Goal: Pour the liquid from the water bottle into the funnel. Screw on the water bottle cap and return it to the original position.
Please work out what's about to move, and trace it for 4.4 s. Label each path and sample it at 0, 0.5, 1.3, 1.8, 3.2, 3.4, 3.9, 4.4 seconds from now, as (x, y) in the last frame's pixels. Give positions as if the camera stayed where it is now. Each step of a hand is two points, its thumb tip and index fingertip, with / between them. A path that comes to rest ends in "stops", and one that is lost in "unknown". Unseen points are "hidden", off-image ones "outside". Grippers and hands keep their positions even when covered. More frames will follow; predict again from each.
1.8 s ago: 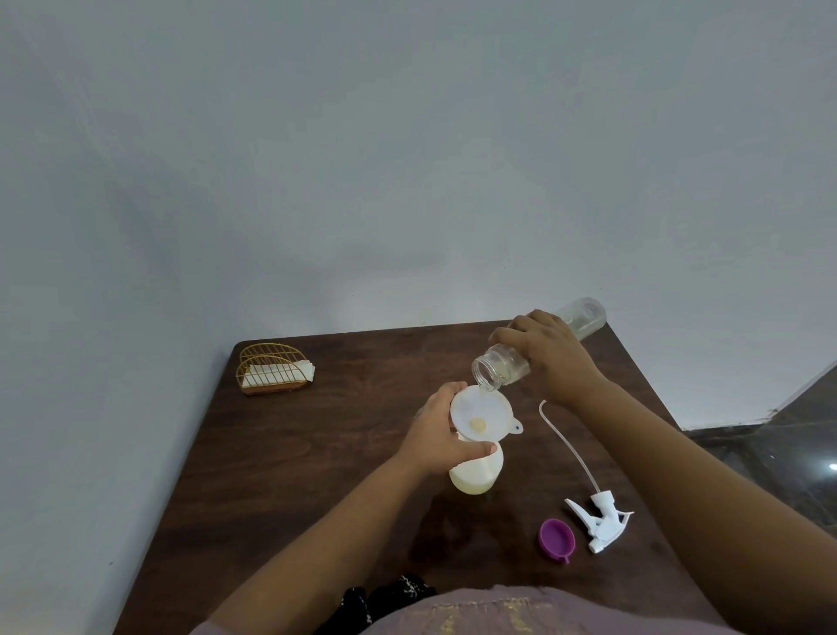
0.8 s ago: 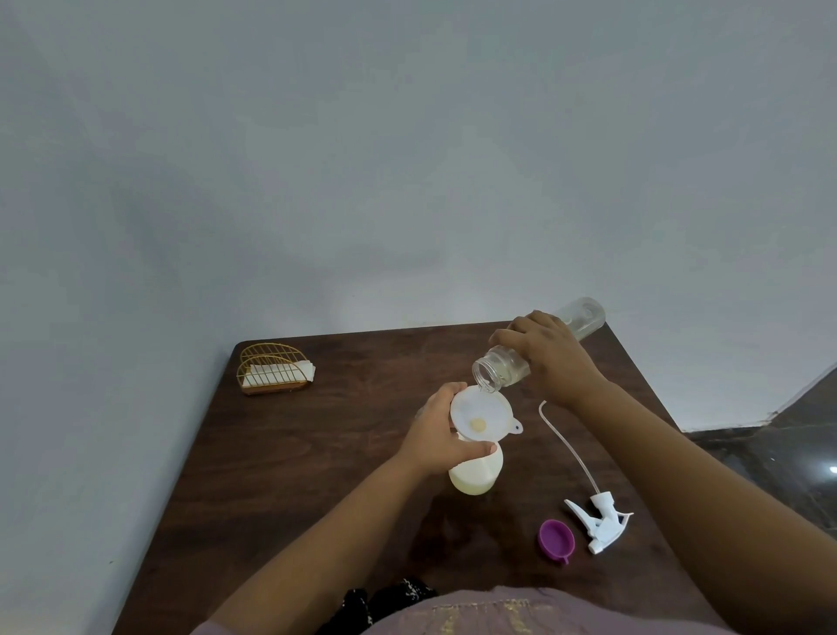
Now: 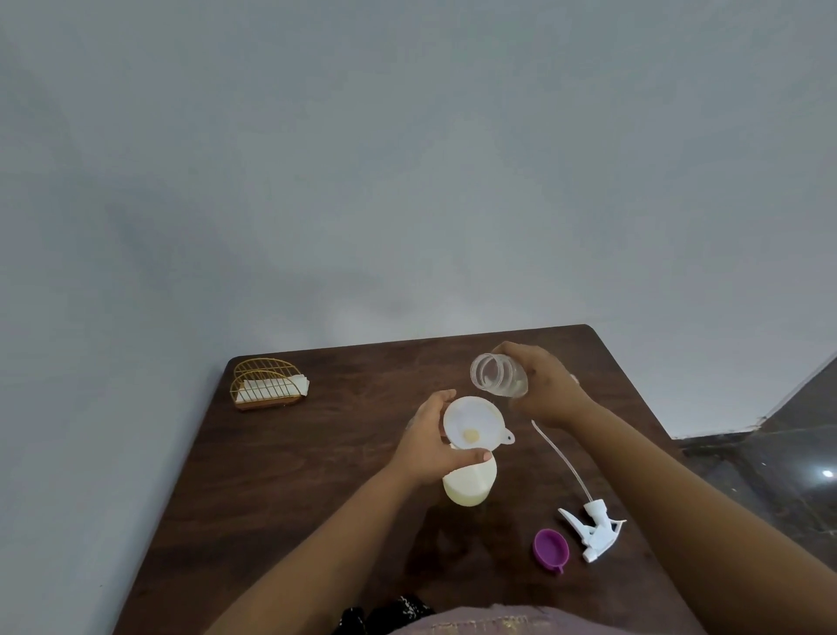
clear water bottle: (519, 378) (544, 405) (541, 570) (439, 566) (354, 526) (352, 527) (353, 546) (354, 550)
purple bottle cap: (551, 549) (551, 549) (551, 549) (551, 549) (415, 477) (386, 460) (330, 505) (337, 497)
left hand: (491, 451)/(456, 390) (476, 438)/(434, 389) (572, 634)/(538, 544) (464, 585)/(427, 525) (365, 543)/(346, 494) (382, 546)/(349, 474) (358, 524)/(360, 488) (357, 500)/(373, 480)
right hand: (504, 404)/(492, 368) (525, 413)/(536, 374) (511, 573)/(532, 515) (517, 551)/(532, 504) (420, 474)/(416, 454) (385, 446)/(391, 440) (344, 515)/(320, 472) (329, 498)/(353, 476)

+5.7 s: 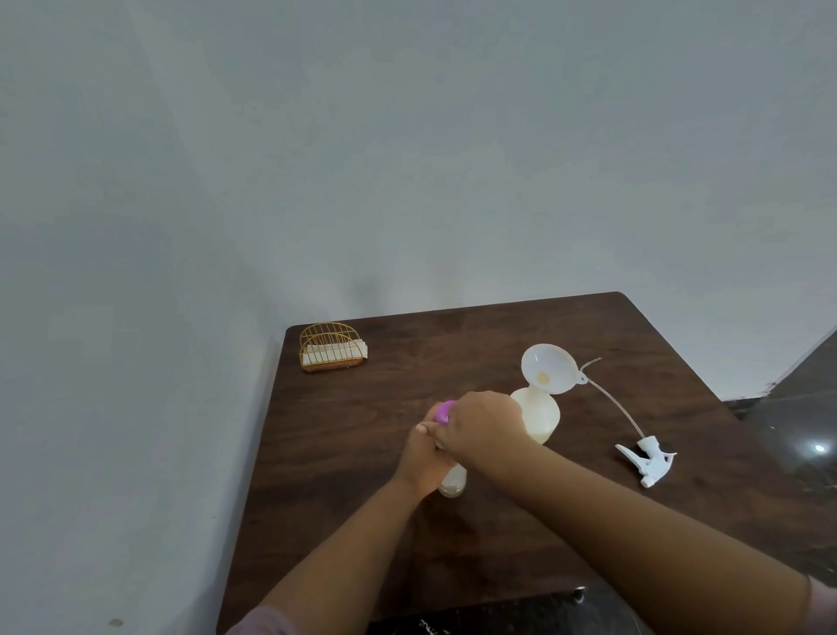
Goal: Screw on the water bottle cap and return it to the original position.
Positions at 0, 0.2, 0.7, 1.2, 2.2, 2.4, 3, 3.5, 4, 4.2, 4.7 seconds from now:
clear water bottle: (452, 473) (452, 472) (453, 477) (452, 465) (453, 479) (452, 475) (452, 477) (452, 477) (454, 462) (455, 460) (423, 363)
purple bottle cap: (446, 412) (446, 415) (446, 420) (447, 425) hidden hidden hidden hidden (453, 424) (455, 420) (417, 315)
left hand: (455, 451)/(445, 418) (461, 440)/(466, 425) (461, 444)/(464, 428) (468, 453)/(459, 413) (465, 440)/(455, 423) (464, 449)/(458, 431) (468, 447)/(458, 432) (467, 447)/(457, 435) (475, 471)/(452, 422) (470, 470)/(455, 435) (438, 359)/(417, 343)
right hand: (426, 421)/(464, 433) (437, 420)/(437, 386) (433, 419)/(449, 404) (447, 445)/(443, 408) (435, 404)/(452, 412) (425, 406)/(441, 404) (424, 420)/(440, 418) (429, 415)/(441, 410) (440, 448)/(441, 398) (447, 456)/(440, 397) (406, 340)/(411, 303)

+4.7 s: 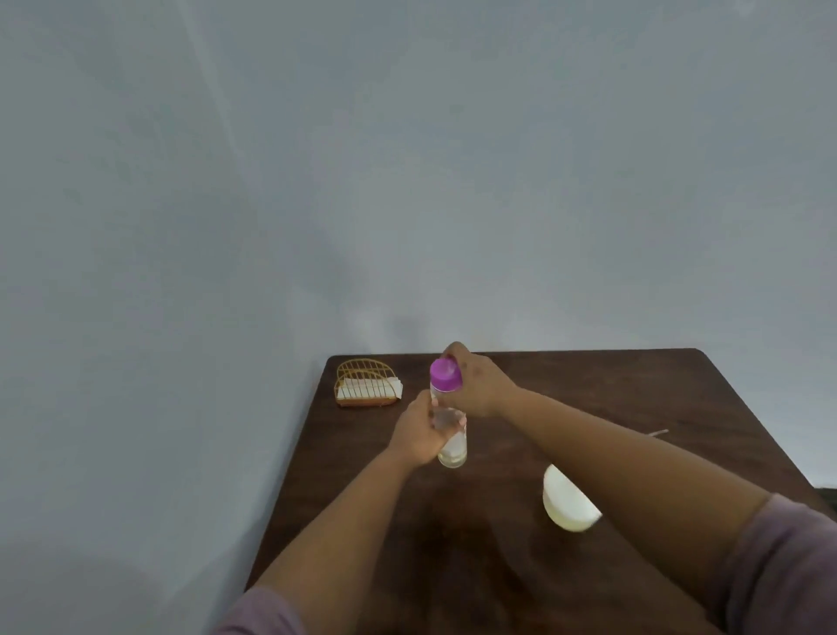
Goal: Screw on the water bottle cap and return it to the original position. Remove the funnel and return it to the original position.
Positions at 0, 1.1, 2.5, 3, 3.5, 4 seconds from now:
clear water bottle: (450, 422) (433, 348) stops
purple bottle cap: (445, 373) (429, 310) (427, 317) stops
left hand: (466, 420)/(447, 397) (443, 342)/(429, 334) (438, 351)/(426, 341) (441, 351)/(422, 334) (432, 355)/(408, 338) (504, 414)/(475, 388)
right hand: (431, 398)/(441, 358) (425, 324)/(424, 298) (422, 331)/(422, 304) (424, 332)/(428, 300) (440, 331)/(453, 307) (519, 374)/(527, 344)

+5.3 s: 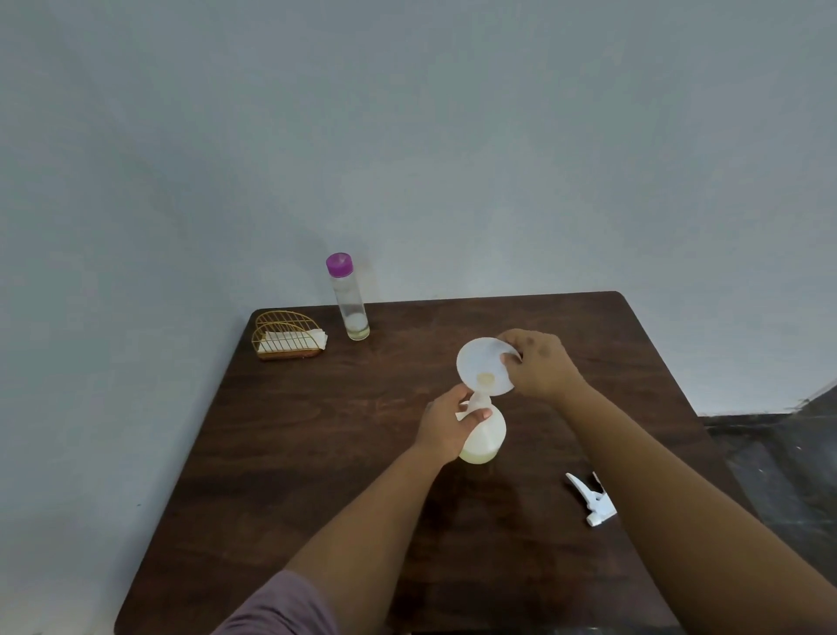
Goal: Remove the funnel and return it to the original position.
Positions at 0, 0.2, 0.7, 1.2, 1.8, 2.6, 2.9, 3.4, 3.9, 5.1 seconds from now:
white plastic funnel: (487, 365) (485, 369) (494, 372) (486, 372) (493, 369) (500, 360) (488, 334) (423, 288) (424, 304) (418, 321)
left hand: (487, 408)/(477, 390) (487, 407)/(476, 386) (487, 406)/(477, 387) (487, 407)/(476, 386) (486, 407)/(478, 387) (491, 408)/(479, 386) (448, 356)/(446, 340) (404, 286)/(404, 270) (427, 310)/(414, 294) (424, 392)/(425, 371)
right hand: (504, 354)/(497, 341) (503, 356)/(497, 341) (511, 362)/(508, 344) (506, 362)/(502, 345) (515, 364)/(512, 347) (519, 362)/(515, 352) (510, 329)/(502, 326) (448, 276)/(437, 304) (446, 293)/(440, 294) (516, 363)/(517, 352)

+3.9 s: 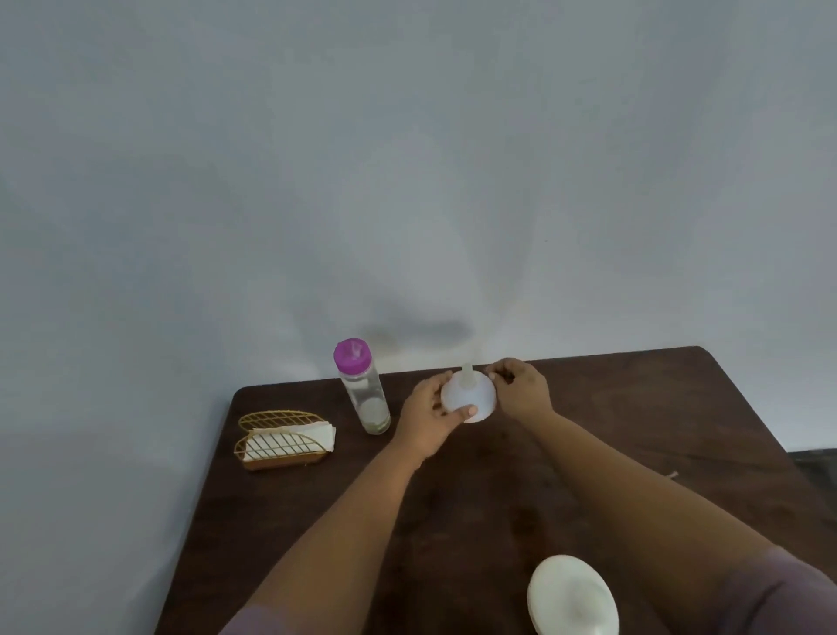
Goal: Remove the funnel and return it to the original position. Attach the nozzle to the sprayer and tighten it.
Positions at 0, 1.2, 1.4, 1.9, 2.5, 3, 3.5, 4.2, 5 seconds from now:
white plastic funnel: (468, 395) (453, 406) stops
white spray nozzle with tube: outside outside outside outside outside outside (633, 602) (581, 546) (622, 634)
left hand: (475, 408)/(451, 376) (485, 545)/(482, 507) (500, 587)/(491, 541) outside outside/(524, 588) (600, 632)/(567, 553) (604, 601)/(583, 568) (586, 613)/(577, 562) (592, 614)/(570, 556)
right hand: (495, 376)/(487, 377) (618, 501)/(616, 480) (686, 575)/(693, 546) outside outside outside outside (584, 596)/(608, 615) (592, 585)/(590, 572)

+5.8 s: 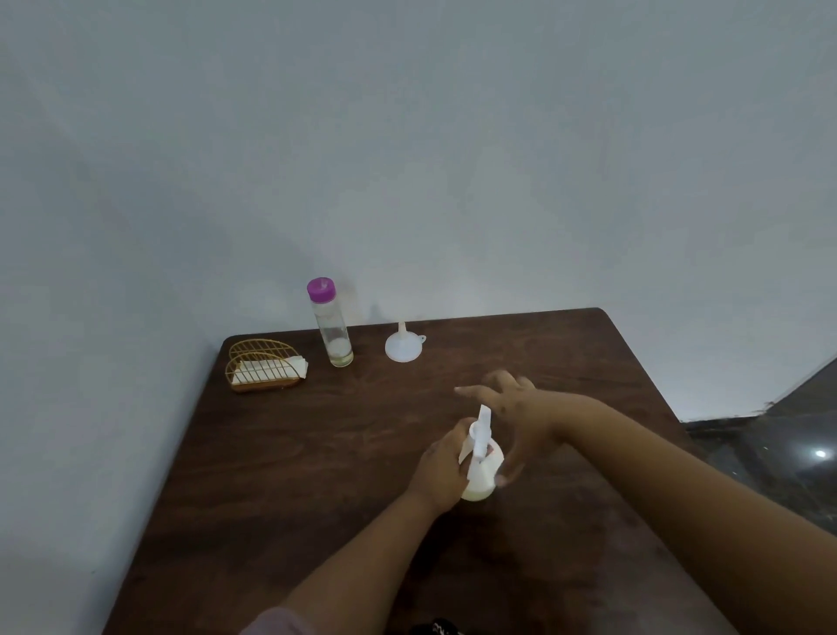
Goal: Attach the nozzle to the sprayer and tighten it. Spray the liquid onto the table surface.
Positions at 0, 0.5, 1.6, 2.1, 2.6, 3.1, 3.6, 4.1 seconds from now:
white spray nozzle with tube: (480, 440) (468, 402) (494, 432) (471, 410) (484, 413) (484, 416) (485, 416) (505, 440)
white translucent spray bottle: (480, 469) (480, 469) (480, 469) (480, 469) (480, 469) (480, 469) (480, 469) (515, 531)
left hand: (482, 449)/(478, 424) (483, 453)/(470, 426) (488, 458)/(481, 436) (489, 458)/(484, 436) (490, 455)/(483, 433) (478, 454)/(476, 431) (483, 457)/(477, 431) (542, 546)/(498, 471)
right hand: (490, 473)/(460, 392) (458, 416)/(474, 418) (512, 425)/(454, 406) (464, 429)/(483, 428) (472, 444)/(485, 416) (466, 436)/(485, 438) (468, 443)/(481, 425) (486, 461)/(492, 435)

